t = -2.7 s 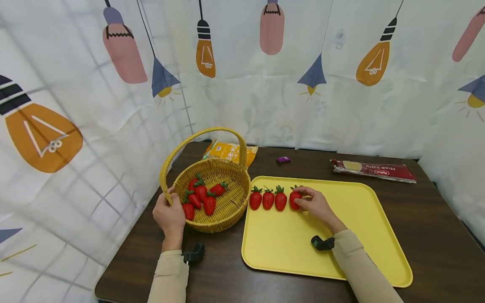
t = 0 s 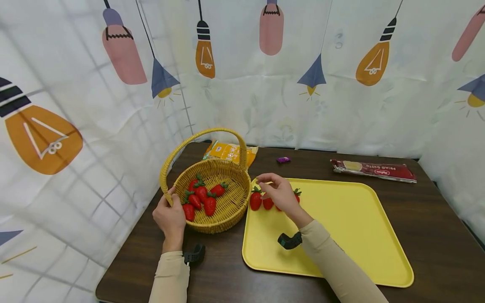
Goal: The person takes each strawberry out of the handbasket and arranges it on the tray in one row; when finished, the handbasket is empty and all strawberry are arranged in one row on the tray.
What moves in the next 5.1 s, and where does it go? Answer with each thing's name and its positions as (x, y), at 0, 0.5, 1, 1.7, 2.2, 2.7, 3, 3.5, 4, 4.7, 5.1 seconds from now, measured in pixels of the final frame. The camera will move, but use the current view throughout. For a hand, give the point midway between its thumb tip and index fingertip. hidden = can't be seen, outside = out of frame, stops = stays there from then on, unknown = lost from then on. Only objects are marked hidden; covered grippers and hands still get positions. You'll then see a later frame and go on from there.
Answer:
red strawberry: (210, 205) (210, 205) (210, 205) (210, 208) (206, 210) (206, 218) (205, 218) (205, 214) (215, 201) (244, 194) (271, 188)
right hand: (252, 183) (217, 189) (204, 189) (198, 200) (197, 206) (193, 219) (192, 223) (194, 216) (202, 201) (234, 192) (262, 186)

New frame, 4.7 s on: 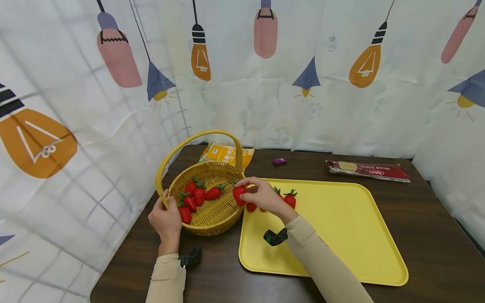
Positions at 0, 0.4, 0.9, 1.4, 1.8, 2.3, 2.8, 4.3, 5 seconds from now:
red strawberry: (240, 195) (267, 189) (295, 191) (308, 197) (308, 201) (306, 203) (303, 203) stops
right hand: (230, 193) (258, 187) (287, 189) (302, 194) (302, 198) (299, 199) (298, 201) (283, 183) (212, 191)

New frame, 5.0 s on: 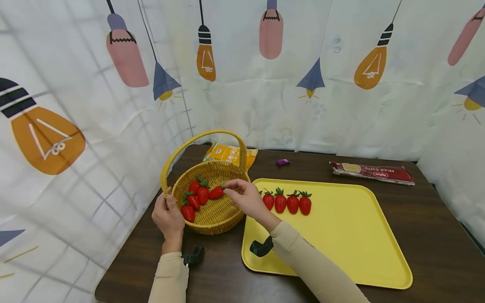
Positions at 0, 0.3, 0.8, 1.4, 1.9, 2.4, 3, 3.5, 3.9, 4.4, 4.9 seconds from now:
red strawberry: (188, 213) (188, 213) (188, 213) (188, 213) (187, 213) (187, 214) (191, 217) (197, 216) (204, 204) (221, 196) (246, 201)
right hand: (216, 190) (198, 198) (183, 203) (181, 209) (180, 215) (180, 216) (181, 223) (183, 223) (188, 208) (205, 196) (231, 200)

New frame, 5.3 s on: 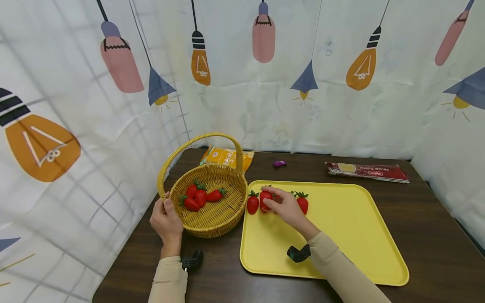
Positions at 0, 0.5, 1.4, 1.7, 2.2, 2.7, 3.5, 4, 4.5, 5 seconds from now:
red strawberry: (266, 199) (292, 199) (323, 199) (321, 204) (317, 205) stops
right hand: (255, 196) (284, 196) (317, 195) (315, 199) (312, 201) (310, 202) (314, 199) (314, 189) (265, 181) (228, 184)

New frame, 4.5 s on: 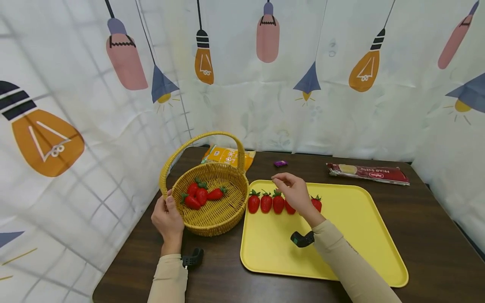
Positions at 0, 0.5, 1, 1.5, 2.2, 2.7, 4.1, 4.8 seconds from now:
red strawberry: (215, 194) (215, 194) (215, 194) (214, 195) (211, 207) (208, 211) (206, 205) (215, 197)
right hand: (266, 181) (229, 183) (210, 186) (207, 188) (202, 206) (198, 215) (196, 209) (207, 197)

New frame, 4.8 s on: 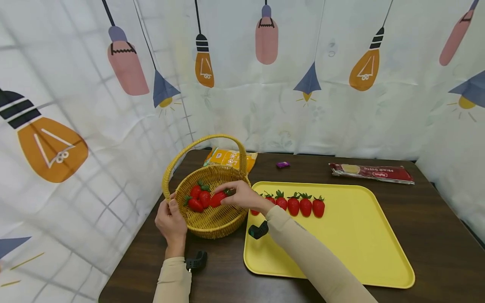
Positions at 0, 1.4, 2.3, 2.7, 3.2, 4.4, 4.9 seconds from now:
red strawberry: (217, 199) (272, 196) (317, 195) (334, 200) (337, 206) (334, 207) (331, 207)
right hand: (209, 199) (265, 192) (313, 190) (330, 195) (335, 200) (331, 203) (329, 202)

